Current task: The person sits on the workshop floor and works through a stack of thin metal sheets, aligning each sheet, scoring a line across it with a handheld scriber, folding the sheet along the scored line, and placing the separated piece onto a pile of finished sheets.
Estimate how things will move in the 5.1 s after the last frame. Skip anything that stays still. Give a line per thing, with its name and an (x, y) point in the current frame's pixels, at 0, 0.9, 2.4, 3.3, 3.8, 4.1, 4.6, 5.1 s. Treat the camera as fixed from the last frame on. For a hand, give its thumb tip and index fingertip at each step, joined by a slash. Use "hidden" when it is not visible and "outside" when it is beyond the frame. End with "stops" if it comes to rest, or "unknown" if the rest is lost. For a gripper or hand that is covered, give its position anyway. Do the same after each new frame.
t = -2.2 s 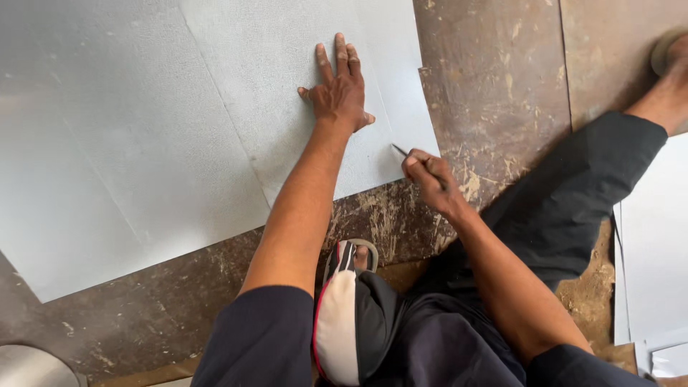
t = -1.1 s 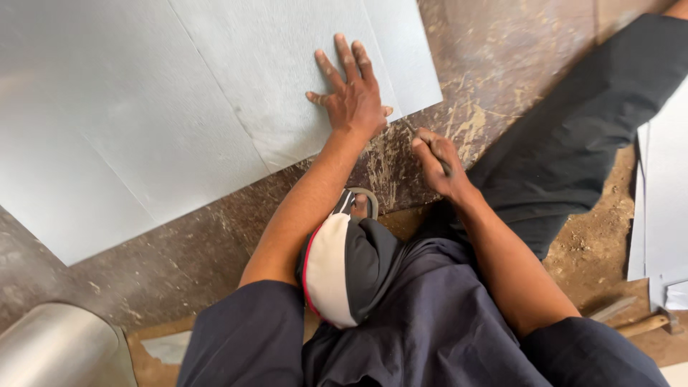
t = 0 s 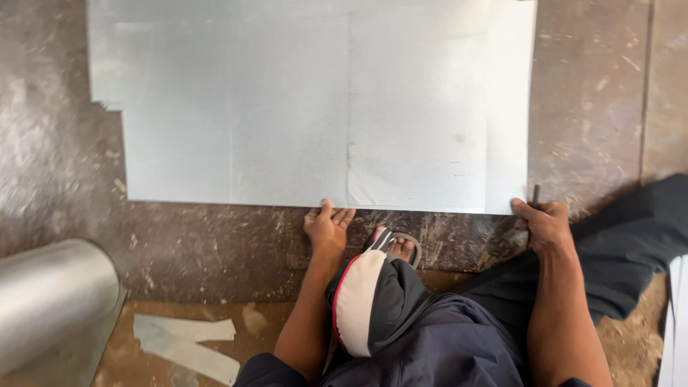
thin metal scriber: (534, 206) (501, 157) outside outside outside outside outside outside
small metal template sheet: (417, 108) outside (447, 173) stops
large galvanized metal sheet: (323, 108) (539, 119) stops
large galvanized metal sheet with round stamp: (679, 317) (679, 317) (679, 317) outside outside outside outside outside
left hand: (326, 197)/(325, 202) (353, 88)/(339, 80) (405, 162)/(408, 149) (390, 172)/(393, 165) (383, 176)/(385, 164) (386, 170)/(387, 159) (496, 124)/(505, 106) outside
right hand: (513, 198)/(517, 210) (484, 154)/(490, 167) outside outside outside outside outside outside

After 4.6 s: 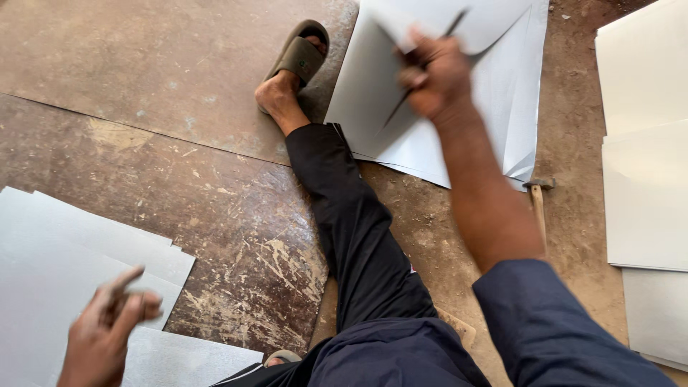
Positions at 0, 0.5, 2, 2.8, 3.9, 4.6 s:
thin metal scriber: (426, 67) (328, 191) (202, 257) (252, 321) (248, 279) (237, 246)
small metal template sheet: (183, 363) (183, 363) (183, 363) outside outside (97, 350)
large galvanized metal sheet with round stamp: (441, 22) (357, 66) (143, 247) (149, 309) stops
left hand: (137, 298)/(139, 277) (294, 132)/(298, 151) outside outside outside (172, 385)/outside
right hand: (419, 31)/(415, 38) (311, 168)/(312, 175) (182, 276)/(197, 267) (257, 336)/(264, 317) (243, 293)/(262, 288) (230, 259)/(242, 256)

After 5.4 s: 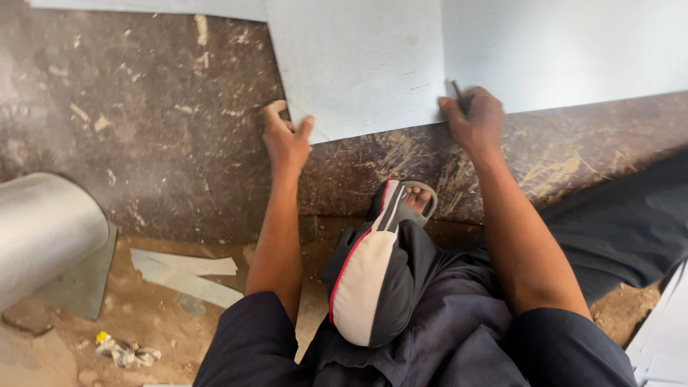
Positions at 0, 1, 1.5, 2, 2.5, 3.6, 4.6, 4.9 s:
thin metal scriber: (461, 99) (463, 98) (465, 98) (464, 96) (474, 93) (479, 92) (473, 92) (464, 101)
small metal template sheet: (360, 54) (359, 70) (361, 74) (355, 21) outside outside outside (350, 0)
left hand: (311, 120)/(288, 106) (322, 144)/(292, 120) (322, 144)/(291, 121) (323, 139)/(291, 116) (306, 122)/(291, 111) (308, 124)/(292, 111) (306, 124)/(291, 113) (296, 117)/(276, 105)
right hand: (442, 100)/(456, 109) (442, 103)/(460, 110) (441, 105)/(459, 113) (443, 102)/(464, 110) (451, 96)/(466, 104) (458, 95)/(472, 102) (452, 96)/(470, 101) (450, 104)/(466, 111)

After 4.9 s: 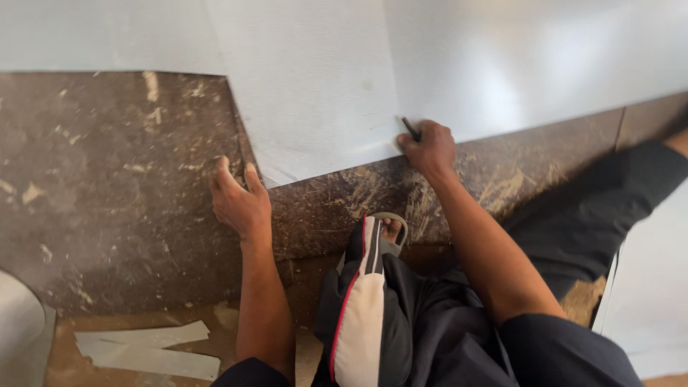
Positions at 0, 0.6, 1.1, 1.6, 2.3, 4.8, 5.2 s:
thin metal scriber: (413, 132) (446, 127) outside outside (417, 137) (474, 147) (460, 146)
small metal template sheet: (306, 70) (306, 70) (306, 70) (306, 70) (306, 70) (372, 49) (364, 69)
left hand: (255, 164)/(234, 154) (370, 86)/(345, 15) (373, 81)/(353, 9) (372, 86)/(353, 17) (376, 96)/(362, 38) unknown
right hand: (402, 137)/(416, 141) (417, 117)/(425, 141) outside outside (411, 132)/(414, 149) (455, 146)/(456, 157) (445, 144)/(451, 140)

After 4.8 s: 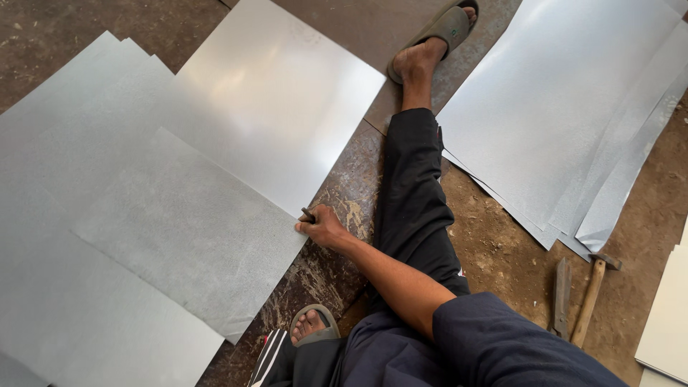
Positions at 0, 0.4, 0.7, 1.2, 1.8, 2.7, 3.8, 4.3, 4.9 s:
small metal template sheet: (188, 231) (197, 244) (212, 252) (231, 256) (227, 263) (185, 232) (213, 259) (178, 237) (178, 237)
right hand: (298, 227)/(306, 233) (293, 232)/(297, 225) (297, 230)/(296, 224) (303, 221)/(302, 213) (300, 225)/(299, 217) (299, 222)/(304, 213) (297, 224)/(301, 215) (300, 224)/(309, 223) (286, 225)/(300, 225)

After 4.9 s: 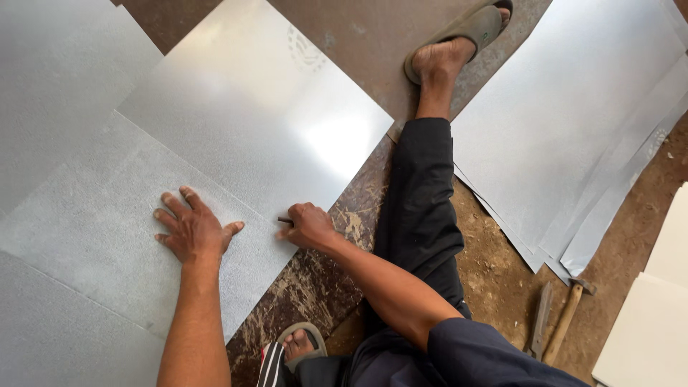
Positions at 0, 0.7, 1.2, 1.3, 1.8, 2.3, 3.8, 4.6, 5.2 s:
thin metal scriber: (290, 221) (222, 156) (127, 113) (126, 112) (115, 100) (266, 220) (314, 221) (306, 199) (308, 212)
small metal template sheet: (151, 226) (151, 226) (151, 226) (151, 226) (151, 226) (151, 226) (151, 226) (85, 301) (153, 255)
large galvanized metal sheet with round stamp: (183, 204) (183, 204) (183, 204) (183, 204) (183, 204) (183, 204) (183, 204) (158, 249) (83, 312)
left hand: (242, 225)/(181, 188) (240, 224)/(174, 181) (241, 225)/(178, 183) (242, 226)/(178, 182) (242, 226)/(180, 181) (247, 226)/(181, 183) (281, 245)/(228, 213) (127, 358)/(69, 353) (196, 281)/(132, 282)
right hand: (274, 229)/(290, 230) (224, 147)/(226, 172) (108, 105)/(129, 129) (107, 103)/(131, 126) (85, 95)/(120, 118) (262, 220)/(281, 235) (301, 228)/(320, 243) (290, 224)/(293, 196) (293, 208)/(308, 217)

